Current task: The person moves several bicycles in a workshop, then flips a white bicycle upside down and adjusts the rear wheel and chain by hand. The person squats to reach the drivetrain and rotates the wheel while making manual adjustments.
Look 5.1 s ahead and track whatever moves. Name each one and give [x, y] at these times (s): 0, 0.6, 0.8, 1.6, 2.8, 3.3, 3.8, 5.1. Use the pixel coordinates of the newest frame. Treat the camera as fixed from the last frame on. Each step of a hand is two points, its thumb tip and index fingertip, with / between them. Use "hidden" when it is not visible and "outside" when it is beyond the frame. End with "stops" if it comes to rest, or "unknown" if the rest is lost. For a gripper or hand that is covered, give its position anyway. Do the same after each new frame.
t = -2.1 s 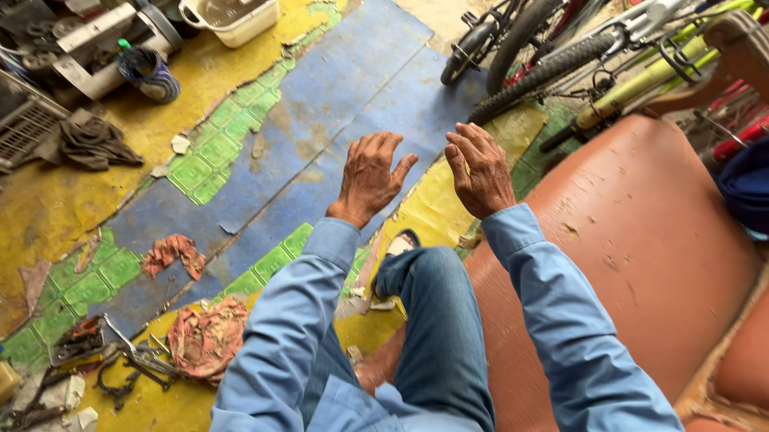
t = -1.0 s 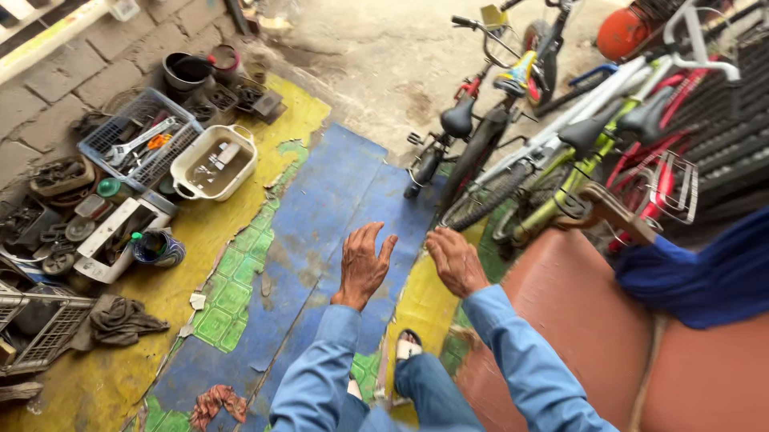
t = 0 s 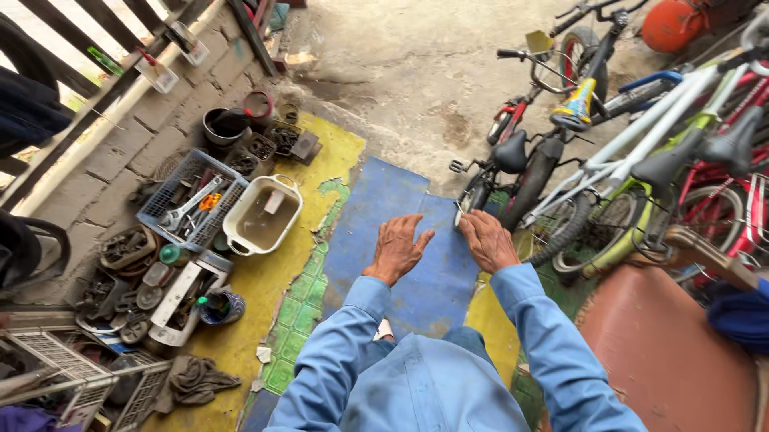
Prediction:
small red child's bicycle: [505, 146] [505, 146] [505, 146] [504, 127] [508, 134] [509, 136] [497, 144] [461, 135]
left hand: [432, 233]/[420, 216] [423, 154]/[416, 141] [434, 113]/[427, 100] [458, 35]/[461, 27] [482, 3]/[484, 1] [470, 17]/[471, 18] [465, 25]/[467, 26] [415, 57]/[417, 58]
right hand: [463, 223]/[464, 218] [453, 149]/[454, 150] [462, 107]/[463, 111] [503, 61]/[504, 74] [553, 41]/[558, 56] [541, 58]/[558, 65] [516, 55]/[526, 58] [452, 50]/[452, 51]

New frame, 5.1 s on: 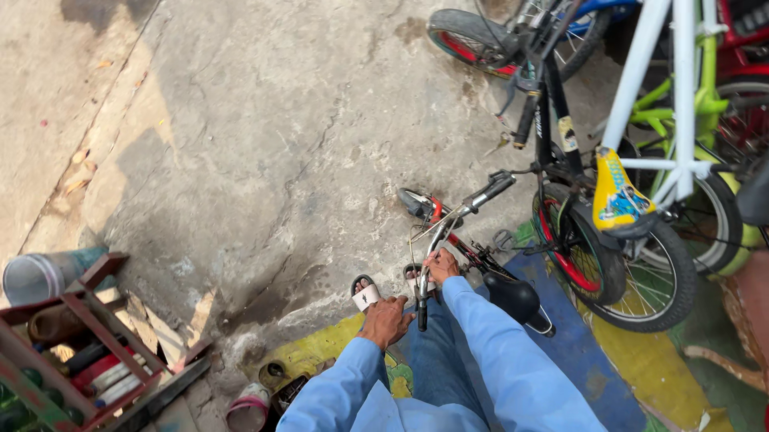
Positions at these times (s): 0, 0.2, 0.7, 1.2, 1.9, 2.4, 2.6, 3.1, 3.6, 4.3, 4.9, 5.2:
small red child's bicycle: [466, 250] [436, 246] [373, 245] [300, 257] [258, 310] [277, 291] [269, 297] [218, 332] [188, 366] [186, 387] [177, 393] [166, 398]
left hand: [413, 316]/[404, 301] [396, 307]/[386, 296] [379, 312]/[368, 304] [337, 304]/[320, 300] [294, 323]/[298, 327] [298, 320]/[300, 326] [295, 332]/[295, 332] [279, 363]/[285, 361] [248, 353]/[257, 350] [227, 345]/[234, 337] [199, 371]/[209, 370] [198, 373]/[210, 368]
right hand: [426, 252]/[425, 251] [400, 254]/[401, 252] [362, 235]/[360, 233] [281, 258]/[281, 255] [238, 337]/[237, 328] [310, 273]/[340, 266] [299, 283]/[329, 270] [236, 287]/[242, 245] [158, 324]/[151, 292] [134, 372]/[125, 360] [142, 362]/[112, 358] [161, 329]/[143, 322]

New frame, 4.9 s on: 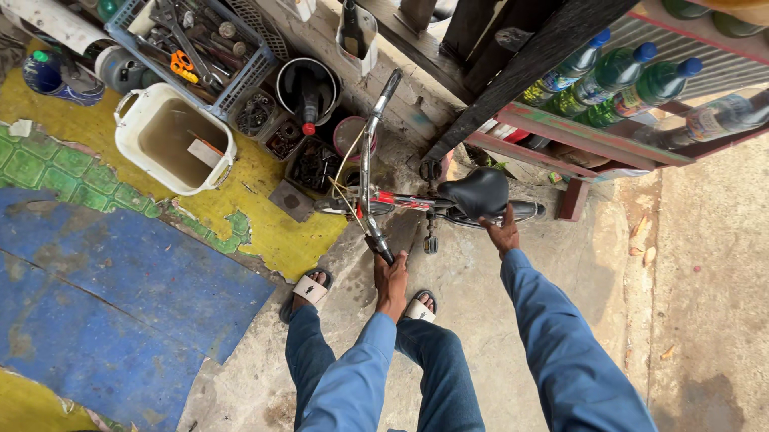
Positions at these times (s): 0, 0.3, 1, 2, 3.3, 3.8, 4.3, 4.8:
left hand: [404, 251]/[396, 246] [404, 242]/[397, 244] [387, 255]/[378, 264] outside outside outside outside outside
right hand: [473, 212]/[508, 192] [472, 249]/[497, 232] [477, 305]/[493, 288] outside outside outside outside outside

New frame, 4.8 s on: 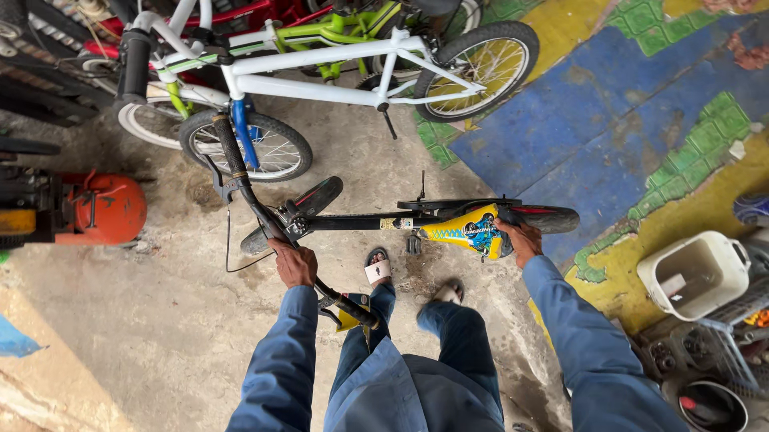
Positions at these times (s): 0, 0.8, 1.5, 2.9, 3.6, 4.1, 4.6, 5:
black bicycle with yellow saddle: [394, 223] [474, 319] outside outside outside outside outside outside
left hand: [295, 240]/[268, 233] [394, 240]/[375, 220] [557, 340]/[557, 327] outside outside/[634, 429] outside outside [613, 349]/[618, 306]
right hand: [493, 217]/[497, 213] [528, 383]/[526, 379] outside outside outside outside outside outside

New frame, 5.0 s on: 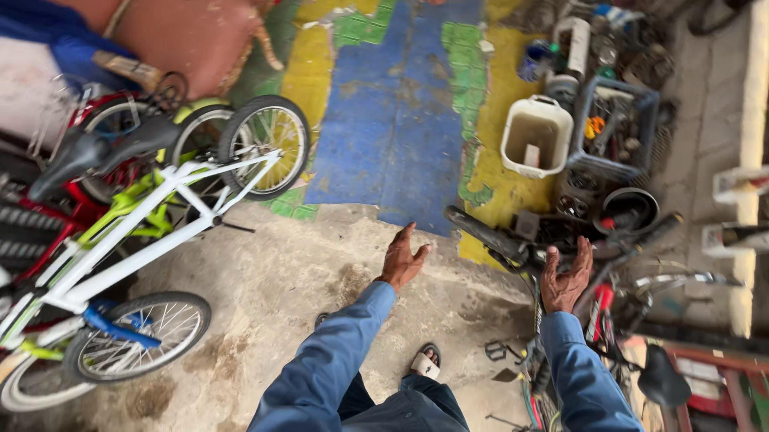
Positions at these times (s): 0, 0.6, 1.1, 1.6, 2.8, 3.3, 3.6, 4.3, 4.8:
white bicycle with blue fork: [132, 234] [132, 234] [132, 234] [132, 234] [138, 246] [145, 243] [152, 244] [183, 237] [210, 211]
left hand: [433, 242]/[414, 213] [169, 248]/[141, 248] [115, 262]/[92, 267] [76, 261]/[46, 268] [29, 307]/outside [43, 300]/[19, 301] [44, 299]/[29, 304] [95, 309]/[93, 319] [155, 266]/[149, 282]
right hand: [551, 247]/[584, 236] [307, 209]/[314, 187] [233, 209]/[229, 189] [171, 171]/[161, 150] [147, 176]/[130, 160] [155, 170]/[142, 158] [163, 172]/[154, 161] [203, 167]/[191, 153] [229, 134]/[217, 116]

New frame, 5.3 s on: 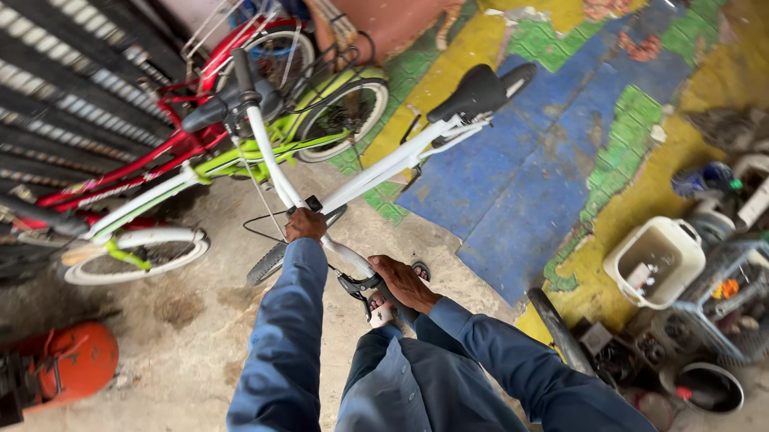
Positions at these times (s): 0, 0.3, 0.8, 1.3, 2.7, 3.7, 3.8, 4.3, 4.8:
white bicycle with blue fork: [379, 174] [412, 163] [460, 137] [510, 111] outside outside outside outside outside
left hand: [317, 213]/[310, 220] [352, 200]/[344, 209] [402, 172]/[390, 183] [442, 147]/[432, 162] outside/[592, 6] outside outside outside outside
right hand: [375, 264]/[369, 266] [390, 270]/[393, 258] [447, 241]/[445, 231] [501, 210]/[490, 204] [652, 52]/[629, 69] outside outside outside outside

